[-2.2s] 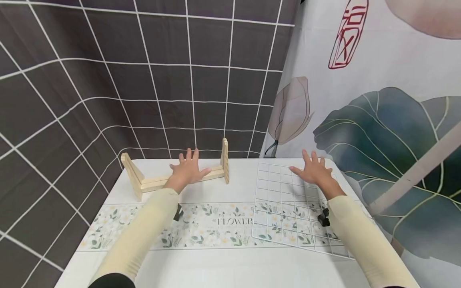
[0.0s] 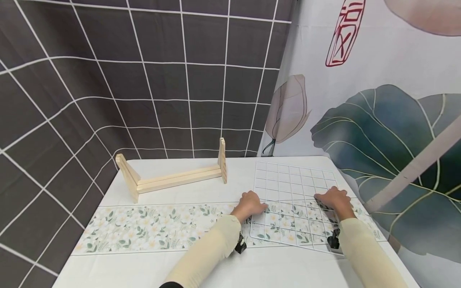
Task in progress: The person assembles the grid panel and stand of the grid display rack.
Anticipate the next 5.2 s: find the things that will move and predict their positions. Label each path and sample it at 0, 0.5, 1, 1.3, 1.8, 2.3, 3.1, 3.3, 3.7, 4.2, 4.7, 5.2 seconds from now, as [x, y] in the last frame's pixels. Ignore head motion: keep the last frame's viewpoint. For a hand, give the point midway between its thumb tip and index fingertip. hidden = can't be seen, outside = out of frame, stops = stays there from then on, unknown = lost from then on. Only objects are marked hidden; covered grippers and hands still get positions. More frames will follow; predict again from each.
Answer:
white wire grid panel: [295, 202] [295, 202] [295, 203] [295, 204] [295, 203] [293, 201] [293, 200] [293, 199] [292, 197] [291, 192] [291, 183] [290, 172]
left hand: [263, 204] [265, 208] [264, 207] [265, 207] [265, 207] [262, 207] [261, 206] [260, 205] [258, 202] [255, 195] [251, 185] [249, 175]
right hand: [330, 195] [329, 194] [331, 194] [330, 199] [331, 194] [332, 191] [337, 193] [339, 192] [342, 187] [343, 176] [343, 165] [344, 154]

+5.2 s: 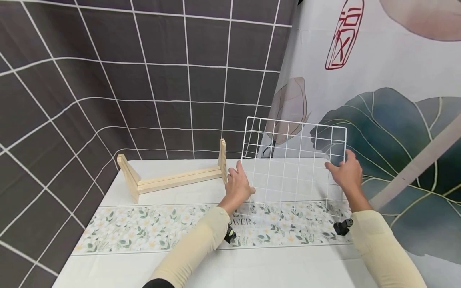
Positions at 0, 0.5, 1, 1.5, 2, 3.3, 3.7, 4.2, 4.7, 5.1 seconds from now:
white wire grid panel: [290, 173] [290, 163] [291, 156] [289, 152] [288, 151] [289, 149] stops
left hand: [249, 176] [246, 167] [244, 161] [241, 159] stops
right hand: [343, 155] [345, 146] [348, 140] [348, 136] [347, 134] [326, 134] [309, 136] [303, 136] [305, 137] [307, 135]

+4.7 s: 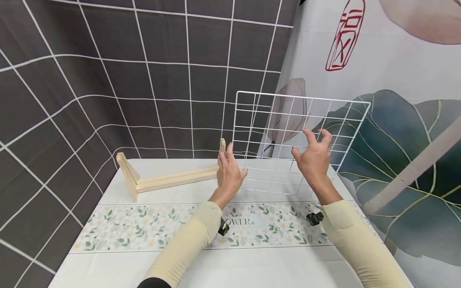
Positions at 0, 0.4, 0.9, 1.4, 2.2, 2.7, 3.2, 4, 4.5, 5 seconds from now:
white wire grid panel: [290, 150] [291, 148] [294, 147] [297, 148] [297, 148] [299, 149] [297, 149] [295, 151] stops
wooden rack stand: [179, 179] [179, 179] [179, 179] [179, 179] [179, 179] [179, 179] [179, 178] [197, 177] [210, 177] [220, 177]
left hand: [241, 156] [240, 155] [217, 149] [165, 139] [122, 158] [119, 160] [120, 159] [144, 155] [159, 152] [173, 150]

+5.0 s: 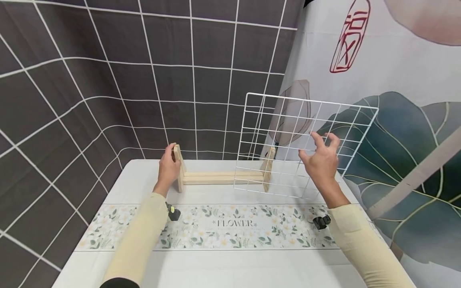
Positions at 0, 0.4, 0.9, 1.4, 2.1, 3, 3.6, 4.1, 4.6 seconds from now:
white wire grid panel: [297, 153] [296, 152] [295, 152] [297, 150] [287, 129] [270, 98] [259, 94] [259, 100] [258, 107]
wooden rack stand: [223, 178] [234, 178] [241, 178] [246, 179] stops
left hand: [177, 151] [189, 150] [198, 150] [203, 152] stops
right hand: [312, 141] [312, 141] [311, 140] [313, 138] [301, 117] [284, 85] [273, 81] [272, 86] [271, 93]

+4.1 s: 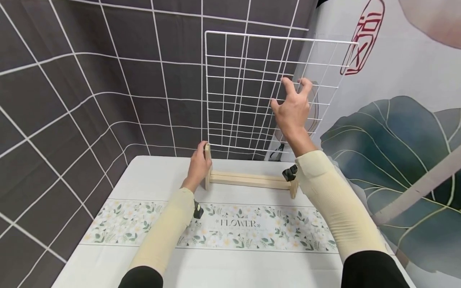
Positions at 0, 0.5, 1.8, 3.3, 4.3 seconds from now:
white wire grid panel: [268, 101] [266, 108] [264, 118] stops
left hand: [209, 150] [209, 150] [210, 150] [218, 89] [219, 85]
right hand: [281, 87] [280, 94] [278, 105] stops

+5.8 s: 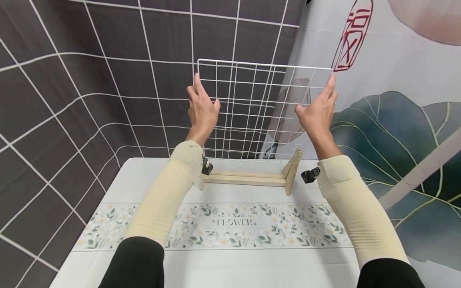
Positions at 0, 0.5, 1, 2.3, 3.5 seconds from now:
white wire grid panel: [257, 118] [257, 120] [256, 125] [253, 137] [252, 143]
left hand: [209, 85] [210, 88] [210, 93] [210, 109] [210, 118]
right hand: [320, 88] [319, 90] [317, 94] [310, 111] [308, 119]

